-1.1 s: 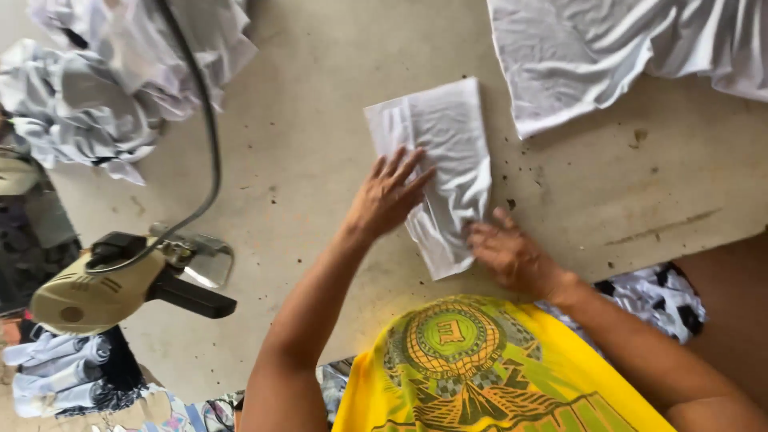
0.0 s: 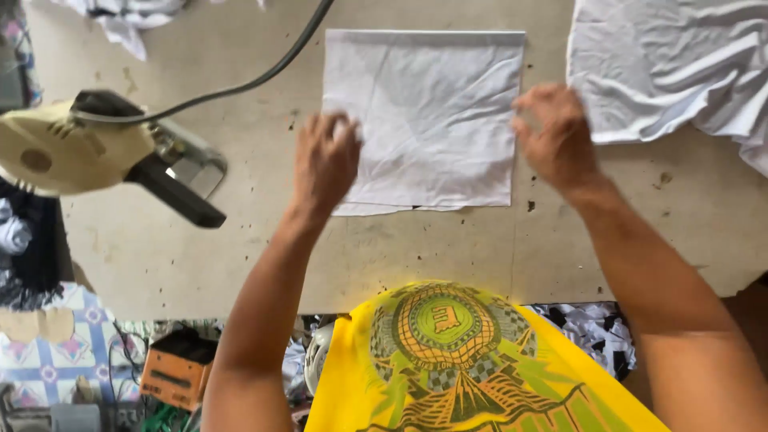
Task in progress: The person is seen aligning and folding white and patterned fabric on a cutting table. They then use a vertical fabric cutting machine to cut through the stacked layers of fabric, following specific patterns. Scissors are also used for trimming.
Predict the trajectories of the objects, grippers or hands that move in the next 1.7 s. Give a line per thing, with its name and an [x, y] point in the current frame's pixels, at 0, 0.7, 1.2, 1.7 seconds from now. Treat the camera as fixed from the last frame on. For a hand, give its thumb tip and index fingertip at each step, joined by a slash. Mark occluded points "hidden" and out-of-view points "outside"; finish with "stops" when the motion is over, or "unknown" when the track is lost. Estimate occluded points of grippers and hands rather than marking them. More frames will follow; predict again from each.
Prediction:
white fabric piece with black print: [422, 120] [413, 140] [412, 145] [432, 157]
left hand: [356, 130]/[352, 125] [345, 199]/[352, 194] [400, 239]/[408, 236] [326, 263]/[334, 255]
right hand: [518, 117]/[519, 103] [437, 240]/[450, 243] [439, 219]/[443, 226] [631, 91]/[624, 99]

